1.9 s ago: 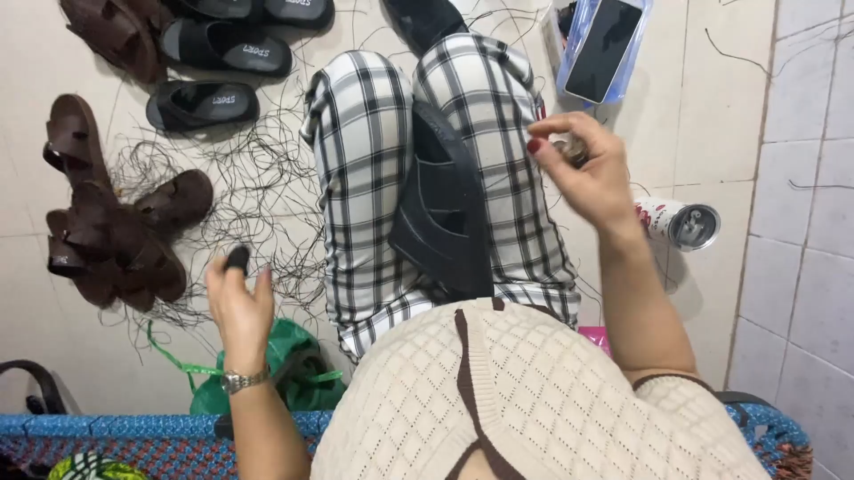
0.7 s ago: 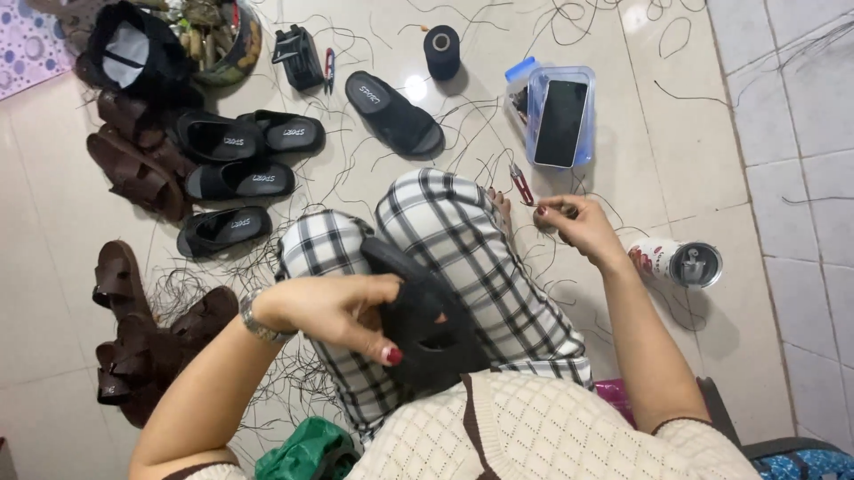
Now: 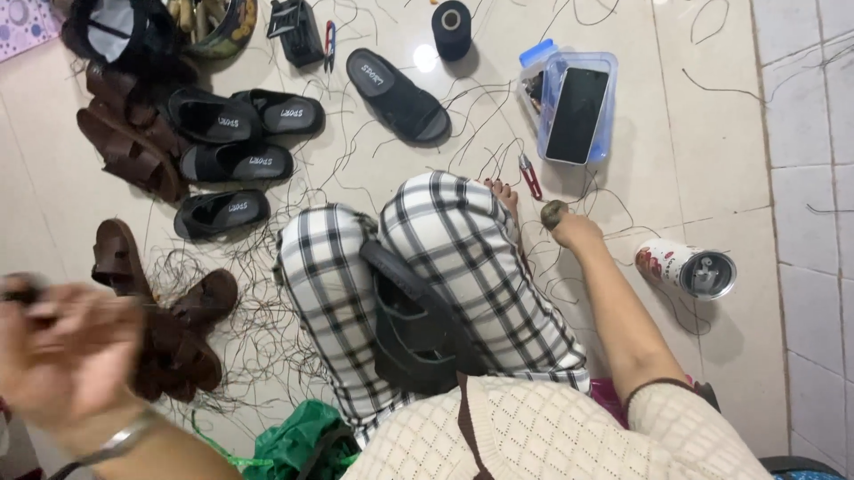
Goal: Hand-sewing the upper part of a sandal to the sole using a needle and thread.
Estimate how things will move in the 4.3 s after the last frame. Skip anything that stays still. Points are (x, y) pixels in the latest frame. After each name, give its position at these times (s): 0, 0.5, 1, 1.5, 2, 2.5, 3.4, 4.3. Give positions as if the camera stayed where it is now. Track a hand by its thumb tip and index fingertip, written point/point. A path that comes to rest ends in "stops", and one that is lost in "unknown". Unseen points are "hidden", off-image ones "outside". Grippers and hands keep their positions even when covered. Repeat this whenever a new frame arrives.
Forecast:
black slide sandal: (416, 323) (416, 323) (420, 334) (418, 343) (411, 355) (391, 326) (403, 304) (399, 354)
wooden-handled sewing awl: (558, 220) (493, 343) (486, 359) (473, 371) (451, 376) (452, 352) (461, 344) (497, 321)
left hand: (34, 312)/(36, 294) (277, 309)/(247, 287) (402, 346)/(368, 345) (414, 337)/(378, 347) (412, 345)/(380, 347) (338, 331)/(314, 350) (380, 319)/(366, 323) (389, 321)/(365, 316)
right hand: (558, 231)/(561, 227) (494, 350)/(455, 329) (488, 367)/(442, 345) (493, 396)/(443, 339) (460, 389)/(442, 358) (445, 372)/(449, 327) (452, 350)/(452, 322) (484, 312)/(476, 303)

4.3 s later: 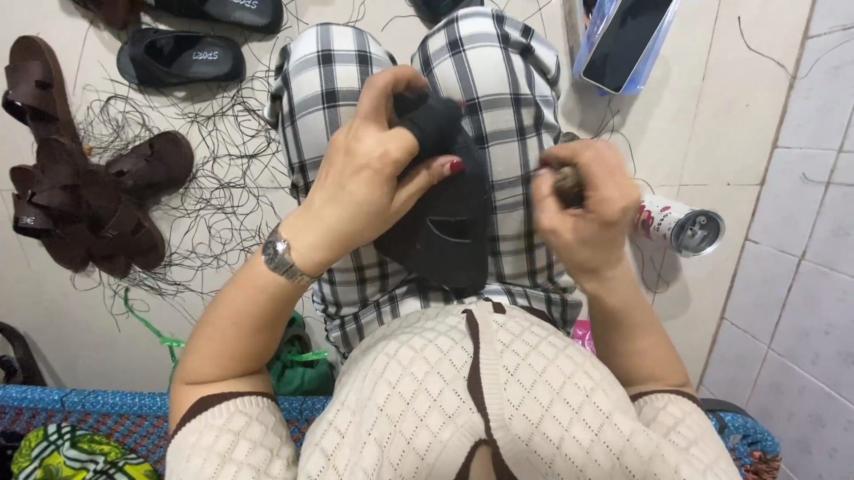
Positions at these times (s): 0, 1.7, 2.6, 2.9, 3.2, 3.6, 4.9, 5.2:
black slide sandal: (438, 207) (442, 191) (442, 191) (442, 191) (442, 191) (443, 202) (439, 206) (448, 171)
wooden-handled sewing awl: (568, 184) (563, 234) (547, 219) (555, 220) (547, 213) (548, 206) (513, 218) (508, 196)
black sewing thread: (514, 173) (505, 202) (498, 197) (501, 196) hidden hidden hidden hidden
left hand: (445, 160)/(416, 149) (360, 213)/(371, 198) (389, 188)/(397, 227) (293, 106)/(329, 115) (356, 131)/(329, 60) (455, 177)/(423, 159) (459, 155)/(429, 143) (401, 143)/(372, 153)
right hand: (553, 173)/(552, 158) (554, 227)/(539, 181) (512, 208)/(511, 198) (523, 214)/(513, 203) (528, 221)/(495, 192) (536, 219)/(496, 189) (502, 231)/(496, 203) (506, 216)/(506, 188)

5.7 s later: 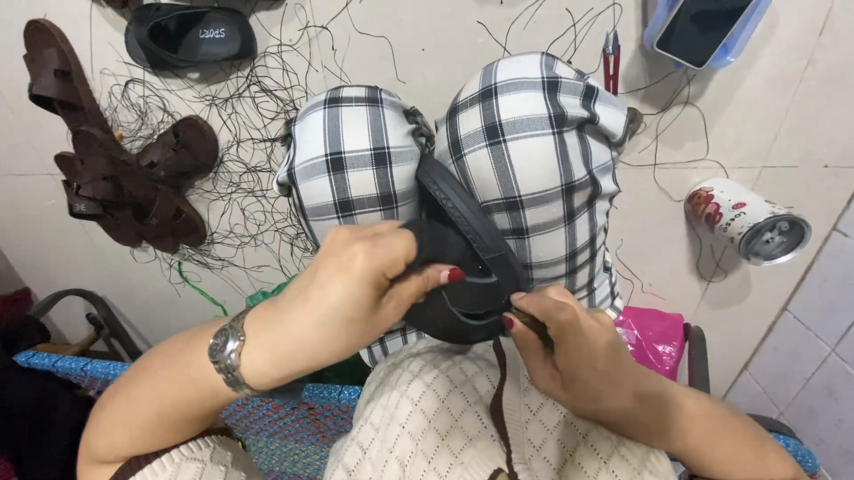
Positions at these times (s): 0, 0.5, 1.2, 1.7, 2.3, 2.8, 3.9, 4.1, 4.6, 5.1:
black slide sandal: (467, 256) (470, 269) (461, 303) (459, 305) (459, 305) (458, 310) (462, 310) (467, 306) (473, 288) (471, 290)
wooden-handled sewing awl: (531, 321) (561, 332) (602, 346) (603, 338) (604, 328) (571, 352) hidden hidden (516, 338) (522, 338)
black sewing thread: hidden hidden (543, 330) (627, 341) (528, 328) hidden (343, 216) (353, 207) hidden hidden
left hand: (438, 275)/(403, 283) (449, 304)/(425, 269) (424, 323)/(431, 304) (181, 250)/(136, 257) (413, 333)/(416, 364) (417, 322)/(389, 319) (470, 321)/(450, 316) (473, 321)/(459, 316) (412, 362)/(393, 358) (448, 301)/(409, 309)
right hand: (511, 323)/(521, 293) (598, 372)/(580, 305) (599, 337)/(562, 317) outside (544, 307)/(542, 313) (559, 347)/(511, 326) (542, 390)/(514, 338) (527, 377)/(516, 329) (511, 333)/(515, 320) (512, 332)/(521, 320)

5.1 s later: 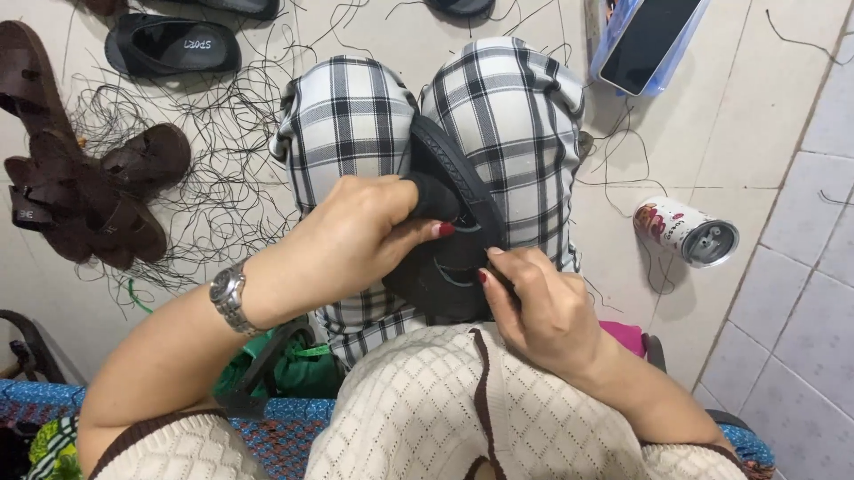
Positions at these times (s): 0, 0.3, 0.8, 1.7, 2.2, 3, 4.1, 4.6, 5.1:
black slide sandal: (451, 229) (450, 236) (455, 237) (439, 252) (451, 243) (452, 248) (446, 243) stops
wooden-handled sewing awl: (499, 273) (504, 274) (530, 267) (502, 277) (493, 282) (606, 304) (585, 294) (579, 258) (578, 268)
black sewing thread: hidden hidden hidden hidden hidden (533, 269) (523, 276) (522, 251) (518, 245)
left hand: (431, 230)/(395, 234) (423, 242)/(422, 238) (453, 270)/(410, 220) (449, 198)/(432, 196) (399, 304)/(365, 293) (431, 254)/(423, 239) (395, 231)/(404, 208) (371, 205)/(362, 191) (381, 246)/(390, 231)
right hand: (490, 272)/(497, 252) (508, 283)/(502, 243) (550, 302)/(527, 253) (539, 331)/(512, 252) (488, 278)/(492, 256) (596, 325)/(587, 278) (560, 273)/(581, 281) (578, 241)/(582, 248) (580, 252)/(564, 207)

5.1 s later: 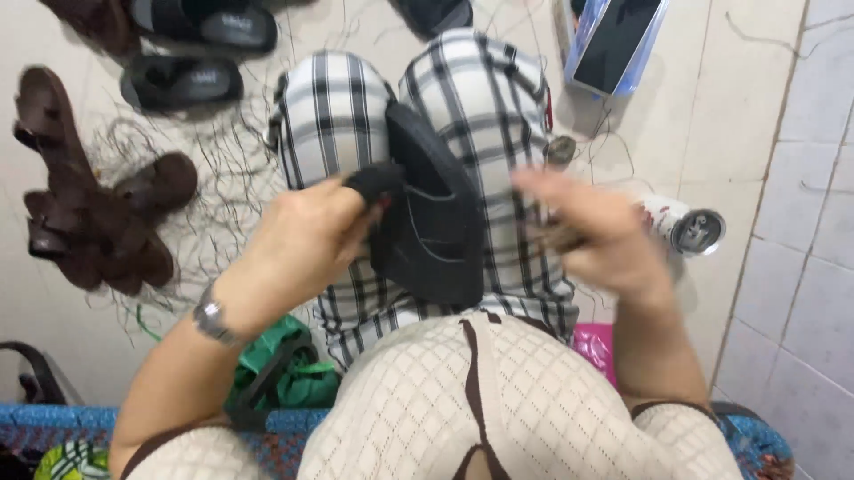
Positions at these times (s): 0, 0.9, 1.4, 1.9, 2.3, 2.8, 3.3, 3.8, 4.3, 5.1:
black slide sandal: (431, 209) (430, 231) (406, 199) (418, 202) (426, 195) (429, 203) (427, 206) (427, 211) (419, 212) (442, 172)
wooden-handled sewing awl: (558, 236) (475, 200) (443, 203) (464, 194) (587, 180) (523, 223) (521, 228) (513, 236) (481, 233) (486, 238)
left hand: (370, 218)/(378, 202) (400, 300)/(389, 310) (402, 248)/(401, 269) (415, 256)/(417, 280) (218, 225)/(206, 202) (429, 181)/(409, 167) (432, 173)/(418, 159) (444, 171)/(427, 159) (446, 166)/(427, 153) (408, 243)/(429, 227)
right hand: (559, 225)/(539, 177) (451, 185)/(439, 133) (437, 161)/(408, 118) (450, 175)/(434, 133) (542, 189)/(551, 144) (522, 238)/(474, 206) (521, 237)/(473, 204) (520, 257)/(480, 205) (497, 249)/(471, 213) (477, 241)/(486, 220)

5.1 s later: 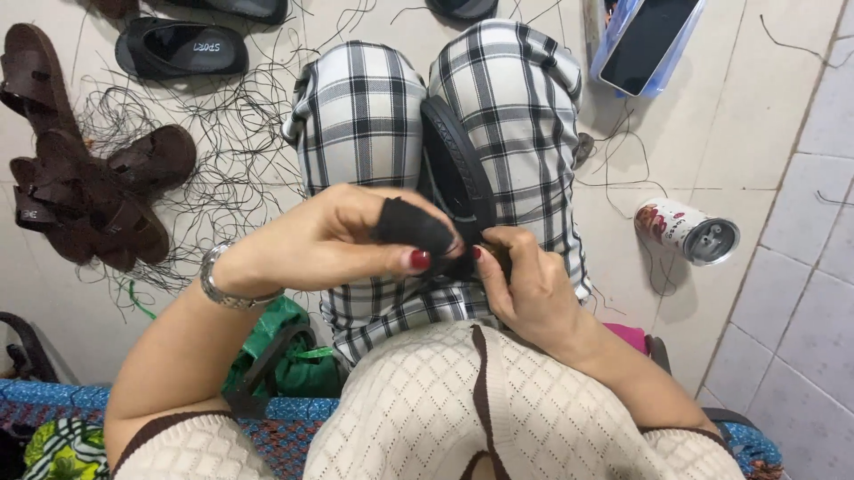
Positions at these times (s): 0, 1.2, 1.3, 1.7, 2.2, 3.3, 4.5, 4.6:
black slide sandal: (454, 187) (441, 206) (440, 202) (444, 199) (444, 199) (443, 208) stops
wooden-handled sewing awl: (494, 251) (561, 315) (566, 297) (555, 277) (542, 252) (540, 247) (499, 273) (495, 262)
black sewing thread: hidden (495, 275) (503, 256) (609, 229) (496, 233) hidden hidden hidden
left hand: (412, 261)/(436, 246) (417, 225)/(402, 173) (415, 222)/(411, 171) (177, 141)/(148, 144) (398, 243)/(357, 252) (458, 181)/(436, 170) (466, 186)/(434, 173) (472, 188)/(429, 177)
right hand: (484, 252)/(495, 232) (530, 318)/(535, 322) (553, 293)/(552, 290) (799, 217)/(788, 241) (505, 241)/(504, 238) (536, 256)/(488, 226) (501, 286)/(500, 253) (497, 277)/(496, 252)

